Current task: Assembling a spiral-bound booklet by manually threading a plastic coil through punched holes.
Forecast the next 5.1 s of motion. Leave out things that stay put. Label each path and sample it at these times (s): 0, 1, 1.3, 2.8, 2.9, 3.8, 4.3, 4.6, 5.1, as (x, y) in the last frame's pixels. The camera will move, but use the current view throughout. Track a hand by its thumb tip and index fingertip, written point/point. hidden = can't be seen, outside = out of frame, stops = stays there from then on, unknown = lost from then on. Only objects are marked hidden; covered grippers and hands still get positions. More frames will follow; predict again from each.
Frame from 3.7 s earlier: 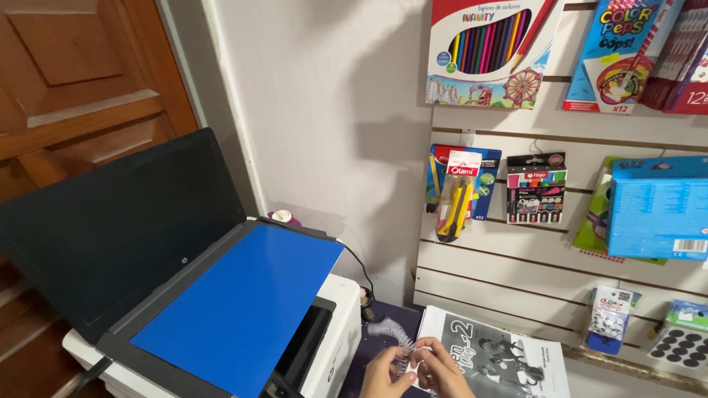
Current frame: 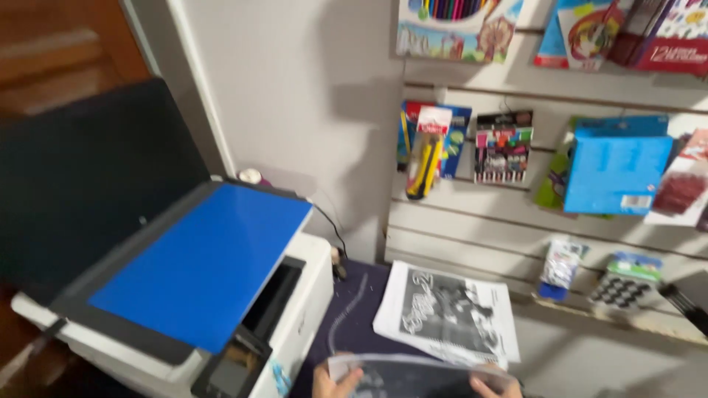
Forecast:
Open Day 2 booklet with clear front and blue back cover: (420, 378) (411, 368) (414, 369) (455, 374) (454, 370) (438, 328) (435, 393) (433, 388) (453, 326)
left hand: (363, 370)/(357, 360) (359, 360)/(349, 357) (360, 363)/(350, 360) (418, 332)/(430, 311) (432, 319)/(451, 302) (366, 328)/(360, 329) (365, 386)/(365, 382) (368, 386)/(363, 380) (409, 342)/(375, 325)
right hand: (472, 379)/(469, 379) (452, 376)/(461, 362) (460, 372)/(466, 363) (469, 349)/(472, 343) (455, 343)/(458, 319) (488, 362)/(489, 352) outside outside (457, 389)/(467, 377)

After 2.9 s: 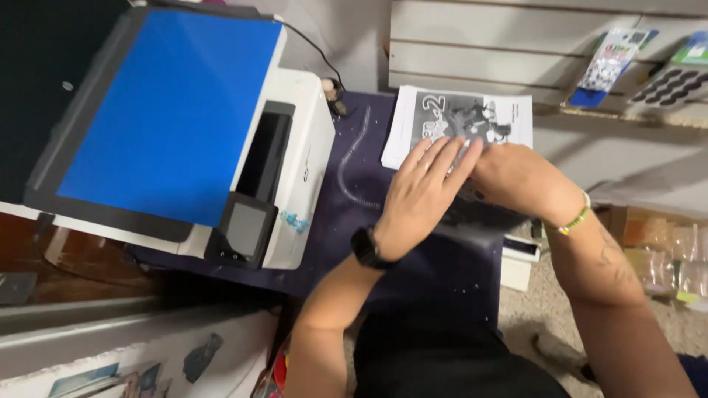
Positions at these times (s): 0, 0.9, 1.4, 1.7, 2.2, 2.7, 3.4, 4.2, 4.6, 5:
Open Day 2 booklet with clear front and blue back cover: (470, 210) (453, 163) (446, 219) (443, 214) (470, 157) (458, 166) (472, 189) (496, 199) (497, 192) (491, 187)
left hand: (449, 164)/(475, 143) (371, 173)/(366, 175) (376, 221)/(377, 218) (380, 220)/(375, 215) (420, 183)/(382, 168) (414, 184)/(403, 166) (422, 184)/(420, 176) (439, 202)/(437, 176) (437, 183)/(440, 159) (433, 152)/(432, 140)
right hand: (472, 179)/(477, 153) (504, 188)/(506, 178) (480, 231)/(486, 222) (475, 234)/(477, 227) (468, 214)/(479, 201) (522, 218)/(511, 197) (498, 198)/(498, 194) (527, 207)/(529, 194) (530, 198)/(532, 186) (521, 191)/(526, 184)

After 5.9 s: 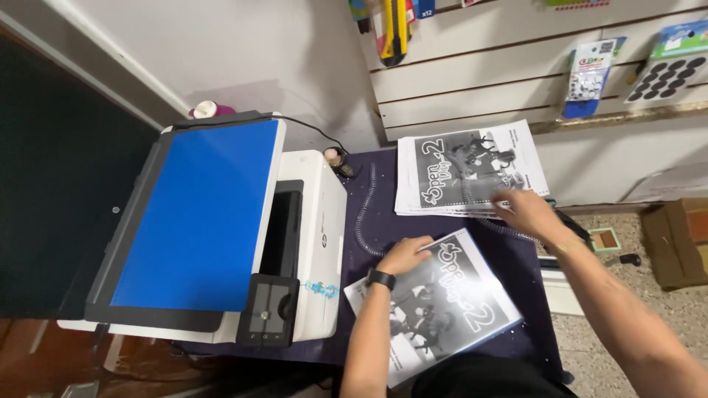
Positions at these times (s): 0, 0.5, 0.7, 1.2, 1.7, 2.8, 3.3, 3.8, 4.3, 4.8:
Open Day 2 booklet with clear front and blue back cover: (437, 304) (441, 292) (436, 292) (442, 292) (441, 296) (434, 301) (439, 300) (446, 300) (448, 292) (446, 292)
clear plastic spiral coil: (487, 221) (445, 175) (445, 149) (515, 251) (525, 318) (511, 326) (506, 320) (506, 337) hidden hidden
left hand: (432, 253)/(436, 240) (433, 247)/(436, 237) (430, 242)/(434, 235) (455, 239)/(453, 227) (465, 234)/(465, 231) (470, 249)/(470, 248) (468, 242)/(468, 241) (472, 244)/(471, 242) (469, 230)/(469, 227) (470, 229)/(468, 222)
right hand: (492, 211)/(494, 205) (455, 164)/(454, 157) (471, 184)/(466, 177) (471, 236)/(472, 230) (492, 238)/(493, 226) (489, 251)/(488, 252) (485, 248)/(482, 242) (487, 231)/(477, 243) (475, 221)/(477, 213) (473, 223)/(474, 216)

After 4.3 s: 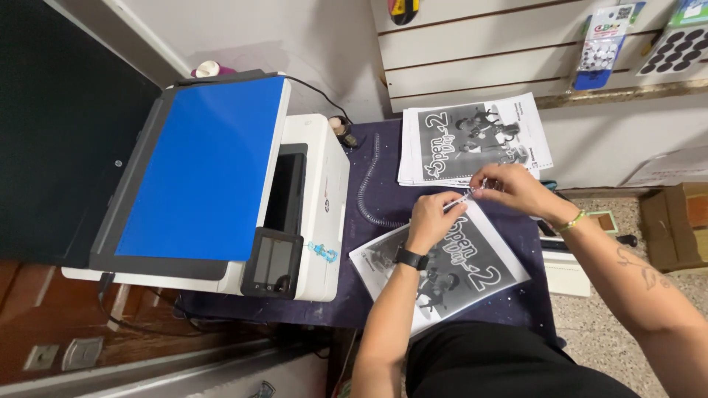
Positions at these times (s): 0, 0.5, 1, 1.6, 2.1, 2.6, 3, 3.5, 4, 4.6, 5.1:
clear plastic spiral coil: (509, 196) (508, 198) (533, 217) (539, 219) (542, 223) (542, 223) (542, 225) (541, 224) (541, 225) (537, 220) (537, 221)
left hand: (464, 204)/(464, 201) (465, 203)/(463, 196) (470, 206)/(469, 189) (473, 210)/(472, 195) (475, 211)/(477, 197) (474, 211)/(475, 200) (476, 207)/(479, 195) (478, 209)/(477, 199) (475, 206)/(473, 198) (478, 207)/(478, 201) (481, 208)/(482, 205)
right hand: (471, 194)/(473, 187) (469, 196)/(470, 190) (478, 187)/(486, 199) (478, 201)/(480, 198) (478, 205)/(480, 203) (481, 202)/(486, 203) (484, 196)/(490, 203) (483, 198)/(487, 201) (481, 202)/(480, 198) (484, 198)/(481, 198) (486, 207)/(483, 199)

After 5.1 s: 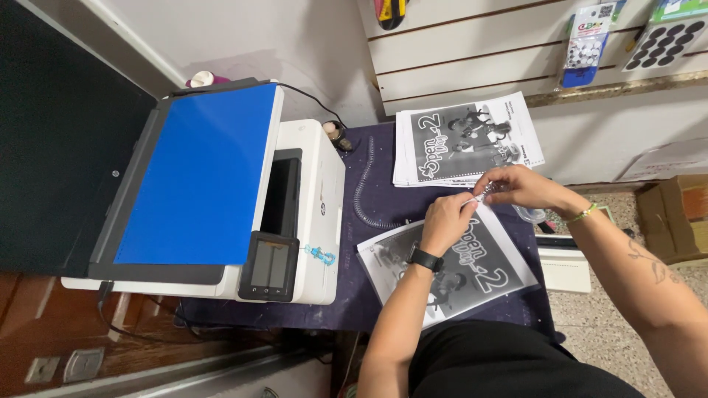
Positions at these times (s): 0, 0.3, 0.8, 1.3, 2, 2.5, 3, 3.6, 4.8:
Open Day 2 booklet with clear front and blue back cover: (448, 263) (446, 263) (448, 265) (447, 263) (448, 265) (436, 264) (432, 263) (431, 264) (483, 248)
clear plastic spiral coil: (529, 213) (528, 220) (533, 226) (526, 223) (532, 229) (513, 214) (511, 223) (510, 228) (543, 203)
left hand: (475, 204)/(476, 200) (475, 202)/(475, 197) (483, 206)/(480, 201) (481, 207)/(477, 201) (485, 216)/(476, 206) (470, 209)/(473, 209) (474, 207)/(474, 210) (473, 208)/(473, 209) (436, 232)/(433, 208)
right hand: (479, 202)/(476, 194) (479, 195)/(481, 197) (483, 199)/(484, 198) (484, 199)/(481, 199) (485, 199)/(483, 203) (489, 219)/(483, 209) (491, 223)/(490, 218) (488, 221)/(487, 217) (515, 162)/(513, 177)

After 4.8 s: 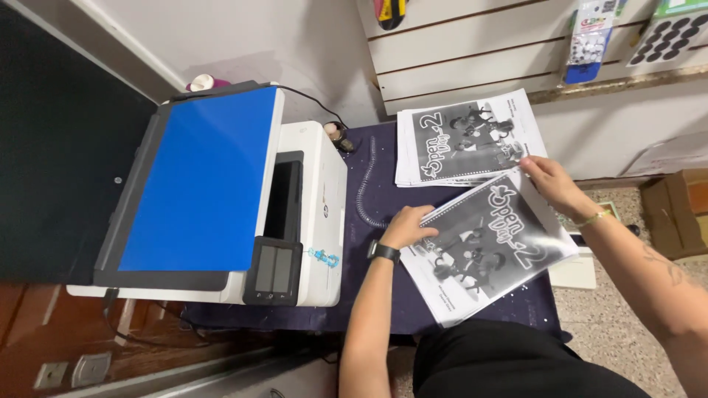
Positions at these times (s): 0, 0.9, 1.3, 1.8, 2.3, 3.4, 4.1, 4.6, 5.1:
Open Day 2 booklet with clear front and blue back cover: (487, 245) (477, 194) (488, 191) (492, 174) (493, 179) (471, 238) (467, 262) (462, 254) (460, 249)
clear plastic spiral coil: (548, 199) (540, 201) (558, 198) (541, 210) (567, 210) (564, 212) (539, 218) (529, 199) (546, 214)
clear plastic spiral coil: (361, 193) (361, 193) (361, 193) (380, 199) (346, 232) stops
left hand: (439, 230)/(436, 206) (412, 206)/(428, 197) (425, 190)/(435, 180) (400, 214)/(390, 205) (426, 191)/(413, 165) (414, 221)/(418, 207) (490, 201)/(489, 192) (493, 195)/(486, 199) (495, 195)/(484, 199)
right hand: (519, 159)/(517, 173) (561, 146)/(546, 150) (588, 140)/(570, 142) (614, 123)/(594, 128) (611, 128)/(589, 135) (552, 154)/(536, 175) (499, 179)/(491, 186) (504, 192)/(501, 177) (505, 191)/(504, 184)

